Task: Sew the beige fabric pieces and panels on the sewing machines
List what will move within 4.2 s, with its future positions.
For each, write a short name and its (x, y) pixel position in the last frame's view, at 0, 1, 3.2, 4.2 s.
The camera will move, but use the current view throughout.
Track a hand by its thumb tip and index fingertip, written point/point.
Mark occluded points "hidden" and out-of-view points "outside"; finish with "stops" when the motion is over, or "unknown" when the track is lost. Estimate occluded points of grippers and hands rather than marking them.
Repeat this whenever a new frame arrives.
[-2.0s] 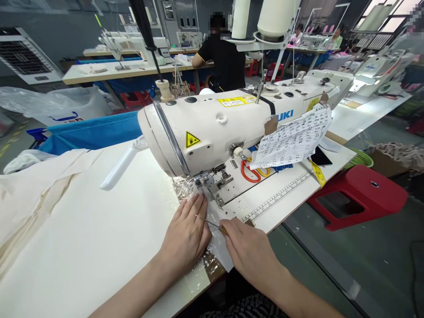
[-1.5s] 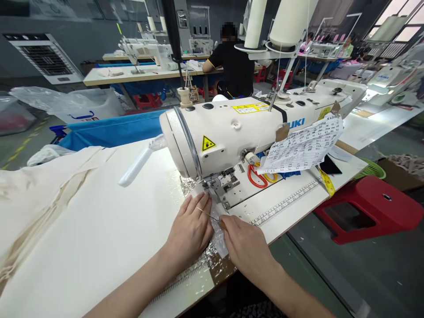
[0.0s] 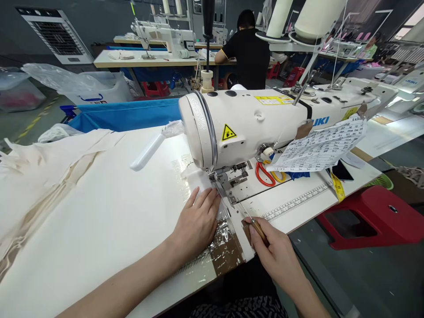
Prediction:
wooden-handled awl: (257, 229) (247, 221) (212, 231) (203, 254)
sheer beige fabric piece: (221, 208) (211, 196) (187, 159) (187, 159)
sheer beige fabric piece: hidden hidden outside (169, 252)
left hand: (214, 213)/(220, 196) (215, 208)/(219, 190) outside (133, 242)/(147, 233)
right hand: (252, 226)/(244, 224) (246, 226)/(236, 216) (203, 243)/(201, 229) (190, 273)/(189, 265)

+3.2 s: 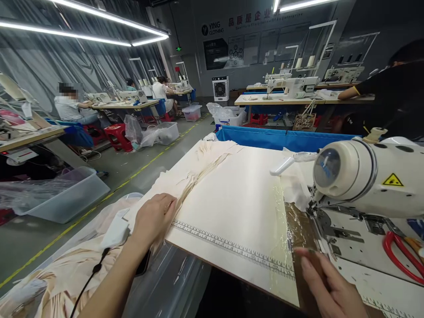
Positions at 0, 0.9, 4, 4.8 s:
wooden-handled awl: (309, 257) (303, 266) outside outside
sheer beige fabric piece: (171, 196) (273, 241) (341, 281) (334, 274)
left hand: (174, 201)/(175, 205) (254, 216)/(256, 217) (315, 243)/(318, 230) (307, 232)/(315, 224)
right hand: (300, 260)/(293, 248) (294, 269)/(282, 266) outside (366, 317)/(338, 297)

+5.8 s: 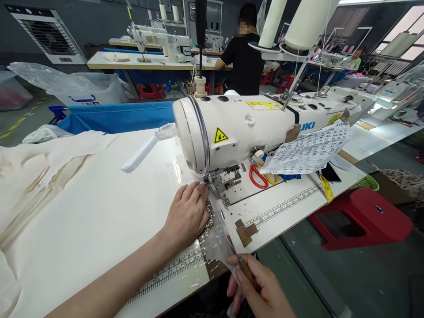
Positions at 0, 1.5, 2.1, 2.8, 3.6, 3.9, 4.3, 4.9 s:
wooden-handled awl: (242, 263) (226, 249) (222, 201) (221, 201) (219, 200) (219, 204) (249, 275) (253, 270)
sheer beige fabric piece: (219, 237) (219, 243) (216, 212) (215, 212) (213, 212) (214, 215) (229, 243) (231, 248)
left hand: (206, 204)/(209, 188) (206, 189)/(207, 190) (205, 191)/(207, 190) (205, 190)/(207, 190) (202, 188)/(202, 190) (204, 193)/(210, 192) (202, 199)/(212, 194) (200, 204)/(211, 192)
right hand: (236, 264)/(224, 263) (235, 255)/(218, 245) (224, 212)/(218, 204) (223, 212)/(217, 204) (222, 210)/(217, 201) (224, 214)/(219, 203) (254, 278)/(240, 275) (248, 271)/(237, 266)

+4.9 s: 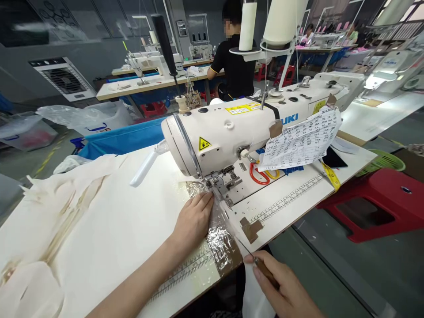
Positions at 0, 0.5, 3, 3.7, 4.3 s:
wooden-handled awl: (260, 264) (248, 250) (214, 247) (222, 203) (221, 204)
sheer beige fabric piece: (237, 246) (233, 249) (205, 243) (213, 221) (212, 221)
left hand: (204, 207)/(214, 194) (203, 205)/(213, 193) (204, 192)/(207, 195) (206, 190)/(206, 194) (207, 189)/(207, 192)
right hand: (254, 265)/(245, 261) (244, 255)/(235, 248) (222, 249)/(210, 239) (226, 209)/(220, 205) (226, 209)/(221, 203)

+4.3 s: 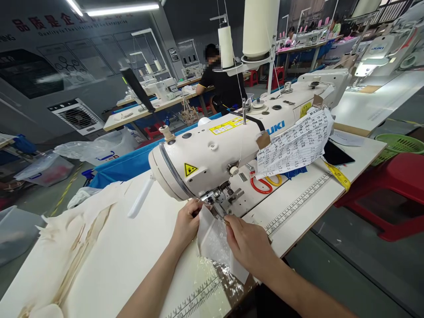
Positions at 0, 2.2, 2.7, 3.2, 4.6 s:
wooden-handled awl: (225, 221) hidden hidden hidden (252, 265)
sheer beige fabric piece: (217, 242) hidden hidden (221, 235) (234, 265)

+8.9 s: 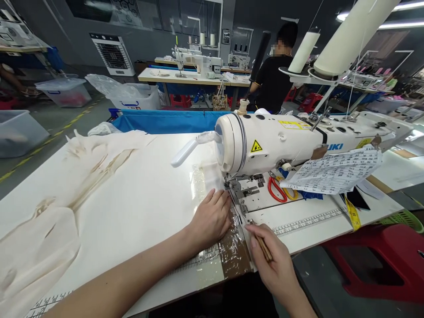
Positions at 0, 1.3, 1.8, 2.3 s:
sheer beige fabric piece: (222, 201) (209, 181) (207, 173) (207, 173)
sheer beige fabric piece: hidden hidden outside (122, 240)
left hand: (229, 213)/(232, 197) (221, 203)/(227, 192) (69, 263)/(76, 249) (158, 262)/(163, 260)
right hand: (253, 238)/(243, 229) (235, 227)/(228, 213) unknown

